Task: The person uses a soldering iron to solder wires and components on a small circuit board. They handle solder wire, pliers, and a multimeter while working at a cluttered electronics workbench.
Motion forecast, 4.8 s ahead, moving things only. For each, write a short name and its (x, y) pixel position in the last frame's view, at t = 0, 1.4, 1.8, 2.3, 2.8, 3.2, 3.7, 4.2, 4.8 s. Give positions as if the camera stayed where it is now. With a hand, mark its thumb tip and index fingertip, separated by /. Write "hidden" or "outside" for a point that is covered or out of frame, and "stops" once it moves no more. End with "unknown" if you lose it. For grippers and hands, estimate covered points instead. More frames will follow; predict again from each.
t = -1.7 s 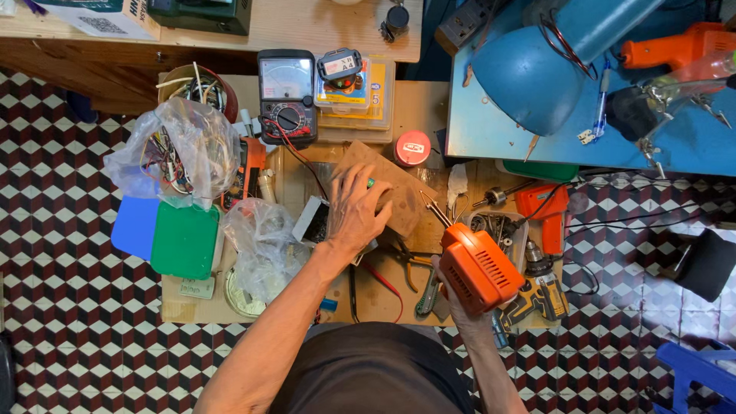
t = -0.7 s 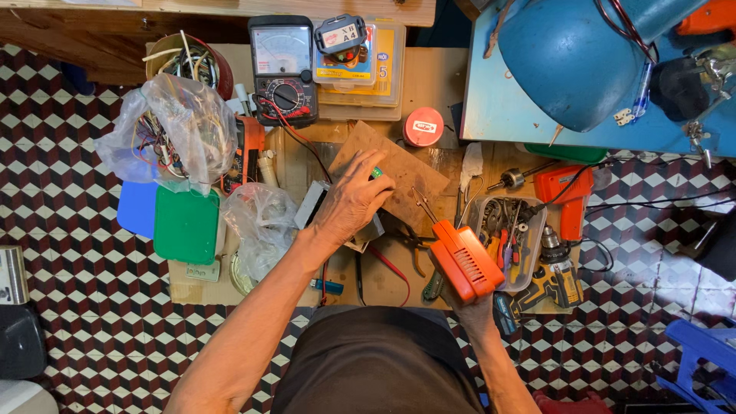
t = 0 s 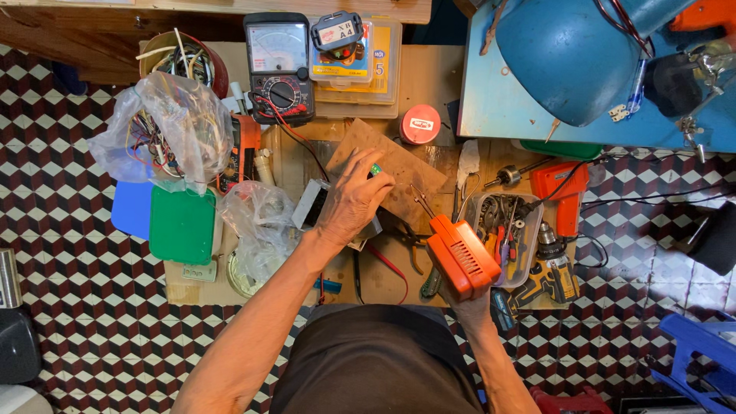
orange soldering gun: (461, 254) (459, 252) (458, 252) (458, 252) (459, 251) (459, 252) (458, 252) (457, 251) (492, 255)
left hand: (387, 189)/(389, 181) (389, 187)/(387, 181) (389, 187)/(388, 180) (390, 186)/(387, 179) (389, 186)/(388, 180) (388, 188)/(387, 181) (389, 188)/(387, 180) (389, 188)/(387, 179) (392, 190)/(390, 146)
right hand: (445, 276)/(447, 262) (443, 265)/(436, 248) (437, 258)/(432, 240) (434, 261)/(433, 243) (435, 260)/(433, 242) (433, 262)/(434, 242) (435, 261)/(430, 245) (444, 272)/(436, 259) (445, 258)/(447, 246)

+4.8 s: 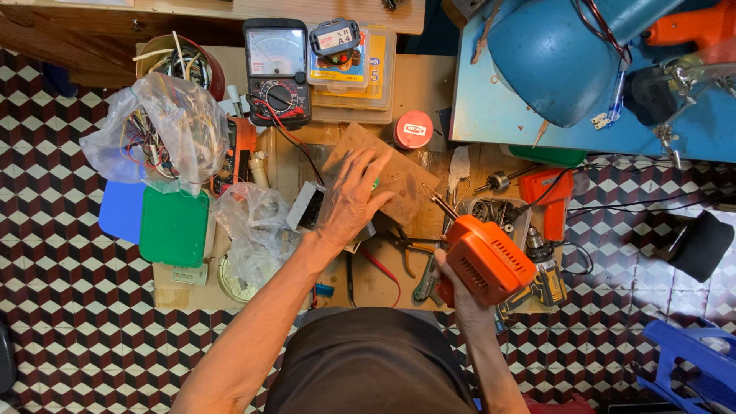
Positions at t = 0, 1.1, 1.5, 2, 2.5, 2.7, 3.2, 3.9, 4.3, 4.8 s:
orange soldering gun: (485, 258) (578, 214) (570, 215) (420, 267) (422, 274) (418, 272) (418, 259) (426, 260) (421, 259) (442, 263)
left hand: (388, 194)/(387, 151) (326, 216)/(301, 184) (326, 216)/(302, 187) (320, 219)/(296, 189) (321, 219)/(297, 188) (319, 218)/(295, 188) (407, 264)/(401, 228) (428, 271)/(433, 245) (422, 266)/(431, 241) (457, 297)/(426, 233)
right hand: (439, 261)/(442, 249) (557, 207)/(527, 200) (536, 212)/(516, 204) (420, 257)/(428, 230) (425, 255)/(433, 228) (428, 256)/(435, 229) (443, 256)/(448, 228) (455, 291)/(467, 248) (454, 289)/(464, 249) (445, 265)/(458, 237)

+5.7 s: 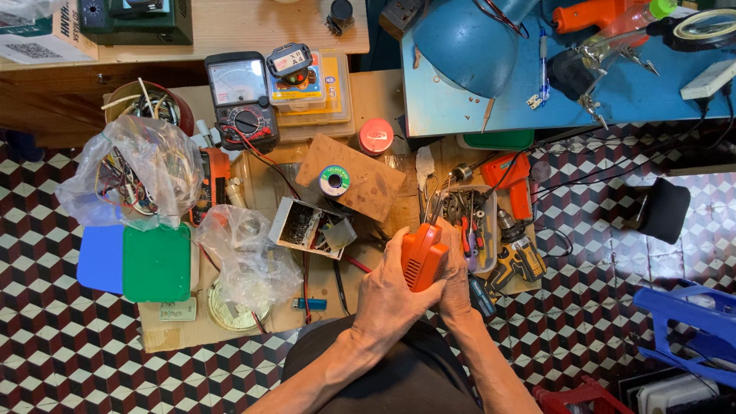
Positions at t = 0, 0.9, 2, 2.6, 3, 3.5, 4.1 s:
orange soldering gun: (422, 254) (470, 253) (439, 256) stops
left hand: (441, 282)/(403, 227) (460, 279)/(436, 236) (428, 283)/(404, 248) (426, 284)/(402, 247) (427, 284)/(403, 247) (427, 280)/(402, 244) (421, 274)/(406, 241)
right hand: (411, 260)/(425, 232) (467, 264)/(450, 234) (451, 271)/(431, 241) (446, 271)/(428, 246) (451, 272)/(431, 246) (449, 266)/(436, 238) (435, 263)/(431, 232)

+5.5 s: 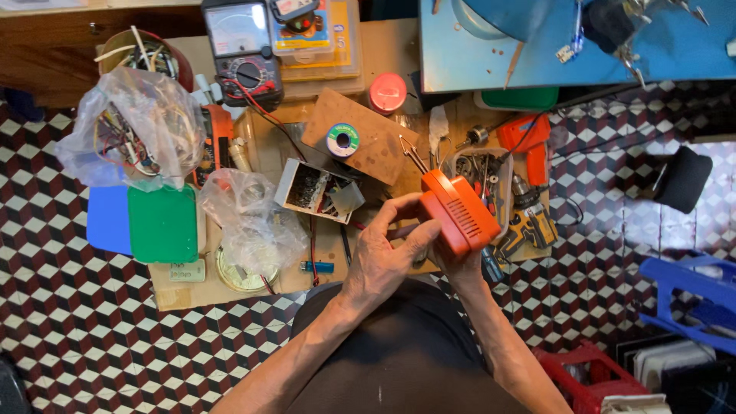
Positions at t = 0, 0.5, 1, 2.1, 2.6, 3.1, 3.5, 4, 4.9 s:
orange soldering gun: (458, 212) (485, 206) (470, 204) (454, 207) (450, 208) (450, 210) (449, 209) (463, 212) (432, 222)
left hand: (433, 230)/(423, 198) (420, 210)/(433, 194) (409, 203)/(427, 191) (426, 198)/(434, 197) (429, 196)/(436, 197) (427, 194)/(434, 194) (425, 196)/(430, 192) (420, 202)/(433, 203) (348, 153)/(330, 119)
right hand: (439, 224)/(432, 197) (434, 219)/(431, 211) (437, 226)/(424, 222) (440, 224)/(418, 226) (444, 221)/(419, 227) (443, 219)/(418, 226) (439, 222)/(417, 228) (425, 230)/(412, 230) (446, 222)/(470, 203)

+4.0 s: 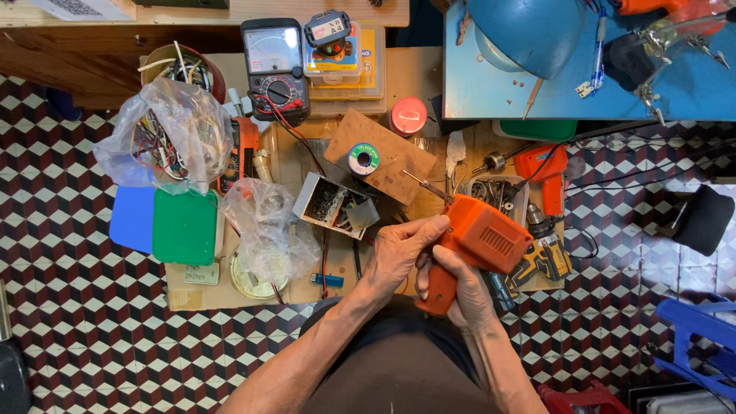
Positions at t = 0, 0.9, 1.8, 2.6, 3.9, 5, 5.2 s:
orange soldering gun: (480, 236) (448, 244) (435, 240) (449, 232) (733, 183) outside outside
solder wire spool with green label: (363, 160) (356, 162) (379, 171) (371, 156) (382, 136) stops
left hand: (438, 224)/(450, 225) (369, 171)/(355, 139) (375, 162)/(380, 150) (382, 159)/(378, 131) (523, 244)/(530, 199) (523, 212)/(515, 200) (519, 206)/(513, 200)
right hand: (441, 251)/(428, 250) (461, 244)/(487, 227) (467, 249)/(475, 222) (479, 252)/(488, 221) (713, 208)/outside outside outside

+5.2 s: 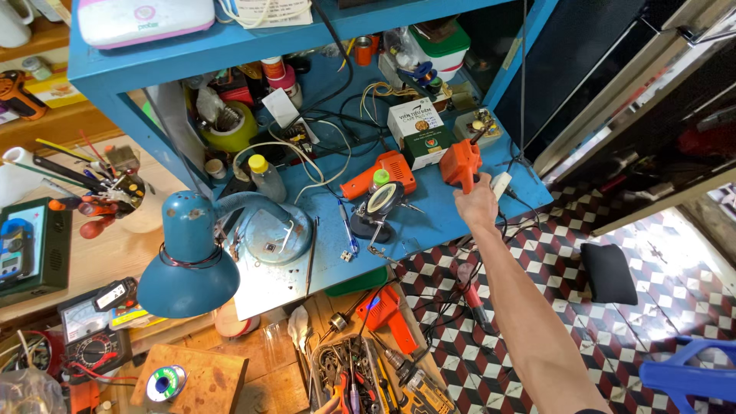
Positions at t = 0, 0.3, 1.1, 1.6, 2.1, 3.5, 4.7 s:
orange soldering gun: (461, 164) (455, 163) (305, 386) outside outside (340, 376) outside
left hand: (343, 383)/(342, 377) outside outside/(291, 384) outside outside outside outside
right hand: (456, 193)/(480, 176) (446, 193)/(457, 194) outside/(350, 397) outside outside (351, 381)/(366, 359) outside

